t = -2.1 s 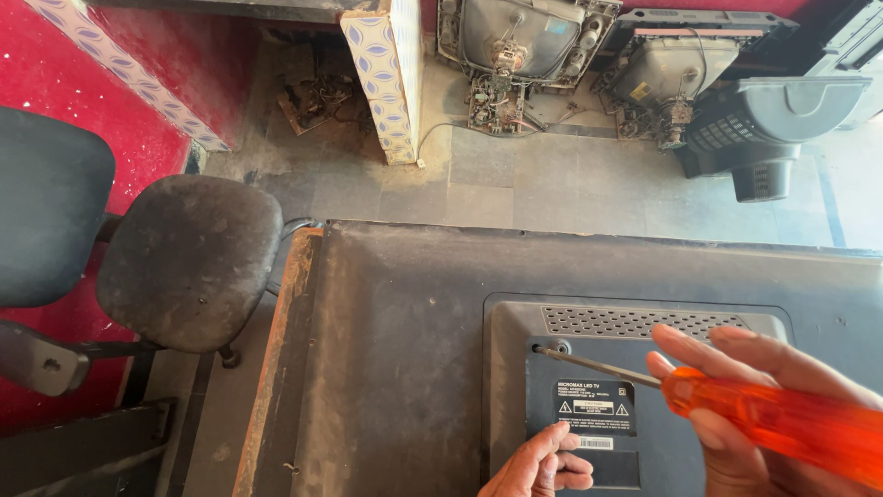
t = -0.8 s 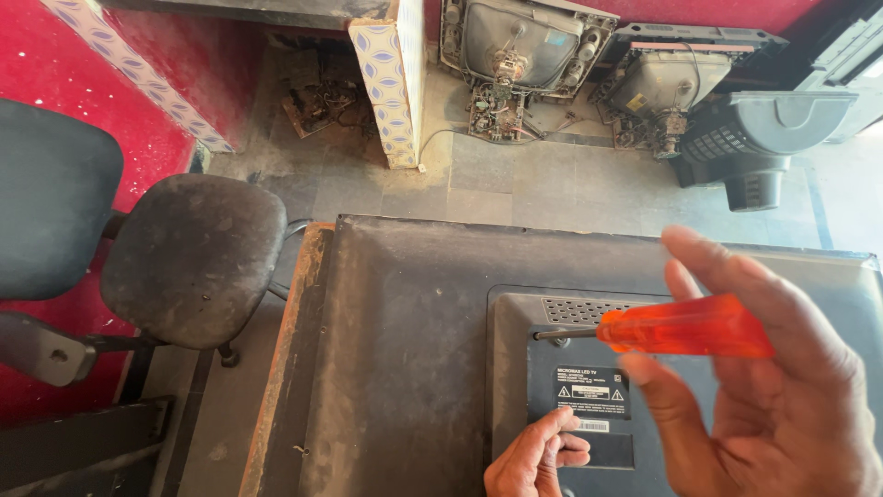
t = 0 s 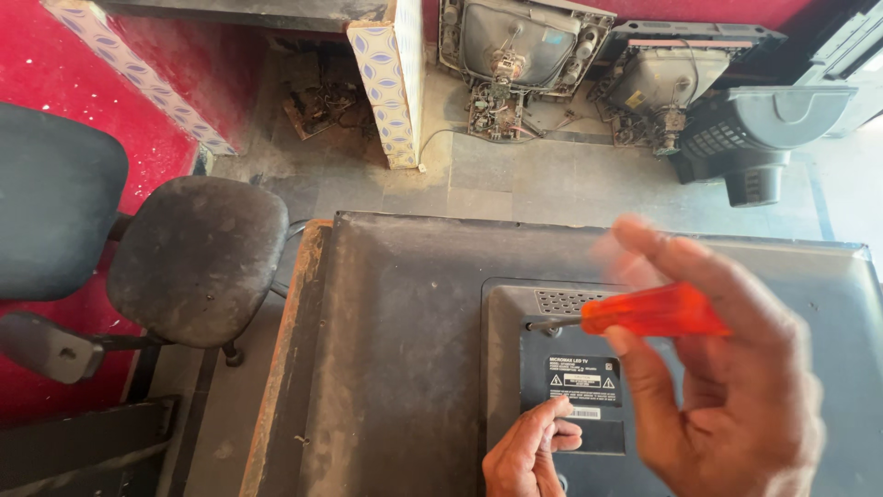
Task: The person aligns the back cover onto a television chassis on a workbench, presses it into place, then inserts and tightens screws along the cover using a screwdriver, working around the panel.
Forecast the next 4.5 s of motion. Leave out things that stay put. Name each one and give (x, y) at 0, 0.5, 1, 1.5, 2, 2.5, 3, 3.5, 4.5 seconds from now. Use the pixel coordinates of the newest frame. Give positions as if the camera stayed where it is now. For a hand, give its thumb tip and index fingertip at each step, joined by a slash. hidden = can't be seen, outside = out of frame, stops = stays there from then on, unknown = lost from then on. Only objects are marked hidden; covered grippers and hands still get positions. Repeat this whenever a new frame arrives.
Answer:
orange-handled screwdriver: (628, 315) (615, 308) (612, 305) (604, 303) (602, 309) (607, 306) (607, 303) (611, 300) (605, 272)
left hand: (547, 421)/(560, 399) (542, 414)/(560, 393) (547, 408)/(560, 389) (549, 405)/(562, 383) (545, 403)/(557, 383) (549, 400)/(559, 380) (553, 396)/(558, 373) (569, 400)/(572, 384) (549, 381)/(561, 369)
right hand: (605, 320)/(699, 243) (596, 318)/(675, 242) (583, 315)/(662, 235) (567, 317)/(663, 234) (568, 305)/(655, 233) (574, 307)/(655, 234) (588, 307)/(655, 231) (573, 301)/(658, 219) (582, 264)/(636, 199)

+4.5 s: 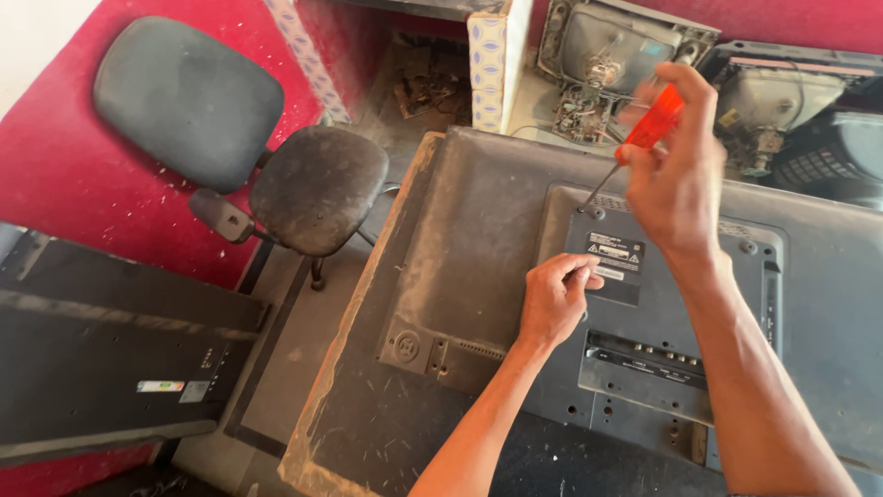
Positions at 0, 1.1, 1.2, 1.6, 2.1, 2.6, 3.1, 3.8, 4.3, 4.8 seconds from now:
orange-handled screwdriver: (639, 138) (635, 139) (634, 142) (624, 145) (624, 140) (626, 142) (726, 223) (692, 230) (686, 233) (782, 240)
left hand: (587, 261)/(598, 255) (589, 245)/(598, 248) (589, 246)/(596, 244) (587, 245)/(595, 244) (585, 246)/(592, 240) (581, 243)/(587, 235) (544, 220)/(566, 221) (547, 223)/(569, 227) (551, 225)/(568, 227) (590, 255)/(579, 219)
right hand: (625, 141)/(662, 74) (609, 150)/(660, 79) (621, 145)/(657, 75) (599, 154)/(637, 79) (620, 150)/(648, 88) (628, 146)/(637, 76) (736, 221)/outside (688, 229)/(800, 176) (679, 232)/(786, 177) (788, 240)/outside

